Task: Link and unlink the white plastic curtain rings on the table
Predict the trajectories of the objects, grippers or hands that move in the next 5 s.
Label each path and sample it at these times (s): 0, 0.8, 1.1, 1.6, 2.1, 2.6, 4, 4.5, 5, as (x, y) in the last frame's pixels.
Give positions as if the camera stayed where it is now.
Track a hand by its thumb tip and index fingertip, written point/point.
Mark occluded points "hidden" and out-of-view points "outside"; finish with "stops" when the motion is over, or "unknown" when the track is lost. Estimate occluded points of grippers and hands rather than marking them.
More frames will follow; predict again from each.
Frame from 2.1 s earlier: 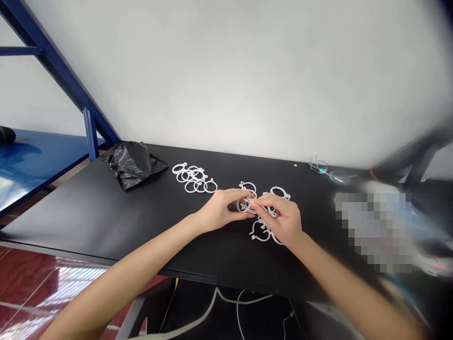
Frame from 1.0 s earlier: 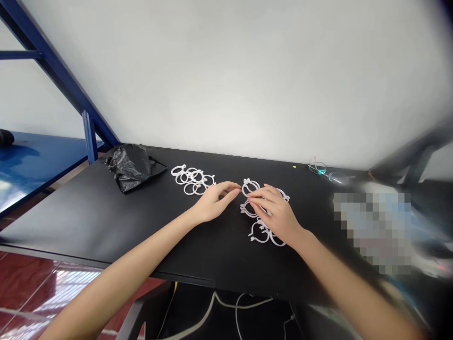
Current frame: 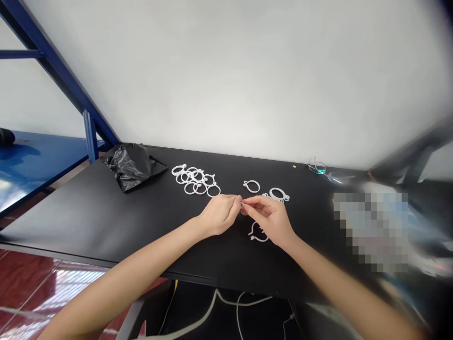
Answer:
white plastic curtain ring: (241, 203) (214, 185) (212, 184) (208, 181) (208, 181) hidden hidden hidden hidden
white plastic curtain ring: (252, 186) (252, 186) (252, 183) (239, 200) (241, 205) (215, 183) hidden hidden hidden
white plastic curtain ring: (277, 194) (277, 194) (277, 194) (277, 194) (277, 194) (276, 193) (251, 202) (243, 199) (237, 204)
left hand: (242, 197)/(238, 215) (220, 182)/(218, 182) (229, 182)/(231, 180) (241, 199)/(246, 202) (240, 201)/(240, 212) (226, 180)/(224, 182) (255, 217)/(253, 204) (245, 203)/(243, 202) (245, 201)/(245, 207)
right hand: (244, 207)/(241, 205) (252, 203)/(247, 197) (254, 202)/(244, 197) (251, 212)/(241, 210) (246, 213)/(241, 212) (268, 189)/(265, 184) (253, 200)/(251, 199) (253, 202)/(251, 199) (248, 209)/(245, 208)

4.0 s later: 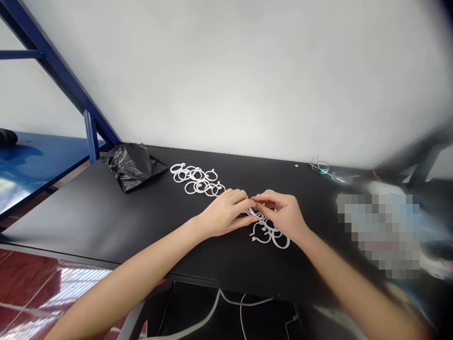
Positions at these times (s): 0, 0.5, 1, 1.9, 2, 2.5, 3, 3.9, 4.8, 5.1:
white plastic curtain ring: (253, 203) (245, 200) (238, 206) (214, 183) (213, 183) hidden hidden hidden hidden hidden
white plastic curtain ring: hidden hidden (271, 195) (271, 196) (271, 196) (278, 183) (248, 201) (245, 207) (214, 179) (219, 178)
left hand: (256, 218)/(255, 205) (247, 204)/(244, 203) (247, 202)/(246, 207) (222, 185)/(217, 180) (221, 185)/(217, 180) (228, 186)/(228, 178) (257, 216)/(241, 209) (245, 203)/(241, 211) (221, 182)/(212, 176) (227, 181)/(220, 174)
right hand: (255, 201)/(252, 200) (254, 203)/(253, 200) (250, 210)/(247, 209) (274, 192)/(275, 192) (275, 193)/(275, 195) (283, 181)/(282, 182) (257, 202)/(253, 196) (247, 212)/(245, 212) (273, 195)/(271, 194) (275, 196)/(271, 195)

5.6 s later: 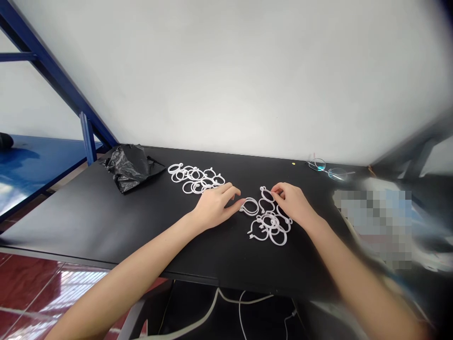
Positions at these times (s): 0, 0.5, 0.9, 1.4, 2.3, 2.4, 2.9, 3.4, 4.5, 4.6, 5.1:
white plastic curtain ring: (268, 195) (267, 186) (266, 190) (251, 205) (244, 204) (244, 204) (205, 181) hidden hidden hidden hidden
white plastic curtain ring: (265, 205) (265, 205) (265, 205) (265, 205) (265, 205) (265, 205) (265, 205) (267, 194) (246, 206) (246, 206) (222, 182)
left hand: (244, 200)/(239, 197) (228, 193)/(224, 194) (222, 189)/(216, 188) (254, 216)/(257, 193) (252, 209)/(247, 202) (253, 209)/(248, 202) (215, 181)/(214, 172) (221, 185)/(219, 175) (253, 214)/(257, 203) (253, 214)/(257, 203) (227, 187)/(224, 174)
right hand: (273, 193)/(271, 195) (270, 186)/(271, 188) (265, 188)/(268, 187) (254, 201)/(252, 202) (254, 201)/(251, 202) (254, 202)/(251, 203) (262, 195)/(260, 193) (270, 188)/(269, 187) (258, 199)/(256, 202) (258, 198)/(256, 203) (251, 200)/(251, 196)

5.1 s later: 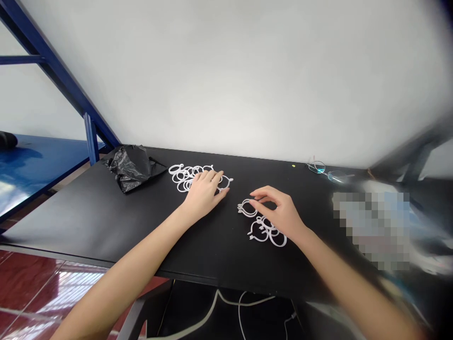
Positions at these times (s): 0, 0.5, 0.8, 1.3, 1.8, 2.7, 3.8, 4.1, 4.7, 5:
white plastic curtain ring: (248, 207) (250, 205) (253, 205) (247, 203) (244, 202) (236, 205) (233, 205) (210, 182) hidden hidden
white plastic curtain ring: (248, 211) (248, 211) (248, 211) hidden hidden hidden hidden (255, 205) (259, 198) (245, 202)
left hand: (228, 188)/(225, 175) (213, 183)/(209, 177) (221, 187)/(223, 179) (253, 216)/(255, 192) (245, 204)/(257, 200) (244, 205)/(244, 207) (232, 203)/(229, 207) (219, 183)/(211, 183) (220, 179)/(212, 173) (252, 215)/(251, 189)
right hand: (252, 201)/(251, 197) (252, 206)/(250, 211) (259, 201)/(255, 205) (251, 199)/(250, 200) (248, 206)/(243, 201) (247, 204)/(243, 205) (244, 208)/(240, 207) (254, 204)/(254, 196) (257, 200)/(252, 196) (252, 207)/(248, 205)

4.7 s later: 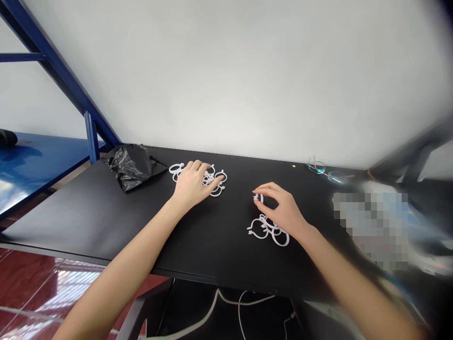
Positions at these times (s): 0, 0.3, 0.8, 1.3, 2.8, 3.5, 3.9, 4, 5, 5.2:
white plastic curtain ring: (259, 198) (246, 202) (242, 203) (213, 176) hidden hidden hidden hidden hidden hidden
white plastic curtain ring: (259, 228) (259, 228) (259, 228) (259, 228) (239, 198) (241, 197) (241, 197) (242, 197) (246, 201) (246, 204)
left hand: (220, 179)/(213, 173) (252, 215)/(251, 189) (252, 213)/(250, 205) (219, 180)/(217, 167) (243, 204)/(236, 207) (243, 203)/(236, 206) (243, 204)/(237, 206) (243, 205)/(238, 207) (250, 208)/(253, 191) (252, 212)/(254, 193)
right hand: (257, 200)/(253, 196) (253, 206)/(249, 204) (253, 206)/(247, 206) (253, 221)/(252, 212) (259, 208)/(259, 200) (266, 192)/(267, 198) (266, 192)/(263, 192) (263, 195)/(261, 193) (247, 205)/(250, 199) (251, 203)/(249, 204)

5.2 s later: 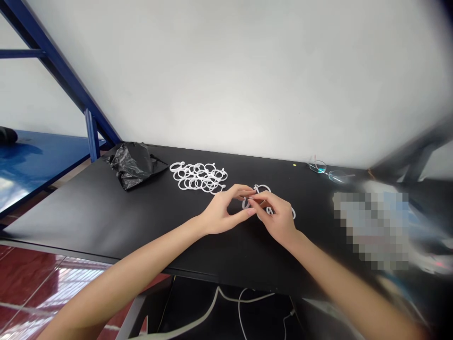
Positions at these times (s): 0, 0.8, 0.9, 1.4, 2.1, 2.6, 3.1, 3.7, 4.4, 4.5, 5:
white plastic curtain ring: (248, 202) (245, 202) (245, 201) (202, 173) hidden hidden hidden hidden hidden hidden hidden
white plastic curtain ring: (263, 191) (263, 191) (263, 191) (263, 191) (263, 191) (263, 191) (263, 191) (263, 191) (269, 190) (271, 190) (248, 199)
white plastic curtain ring: (290, 212) (290, 212) (290, 212) (287, 212) (287, 183) (251, 201) (248, 205) (245, 203) (216, 183) (217, 184) hidden
left hand: (254, 211)/(255, 192) (246, 201)/(238, 213) (245, 198)/(238, 210) (212, 174)/(203, 167) (241, 193)/(238, 181) (255, 213)/(257, 198) (255, 218)/(258, 200) (252, 213)/(254, 199) (222, 188)/(222, 178) (225, 189)/(224, 178) (251, 205)/(253, 194)
right hand: (252, 201)/(250, 203) (249, 203)/(247, 206) (250, 201)/(248, 200) (285, 202)/(280, 198) (284, 184)/(287, 185) (255, 198)/(252, 201) (258, 199)/(253, 201) (256, 199)/(252, 198) (268, 194)/(270, 197) (269, 192)/(271, 197) (246, 210)/(245, 212)

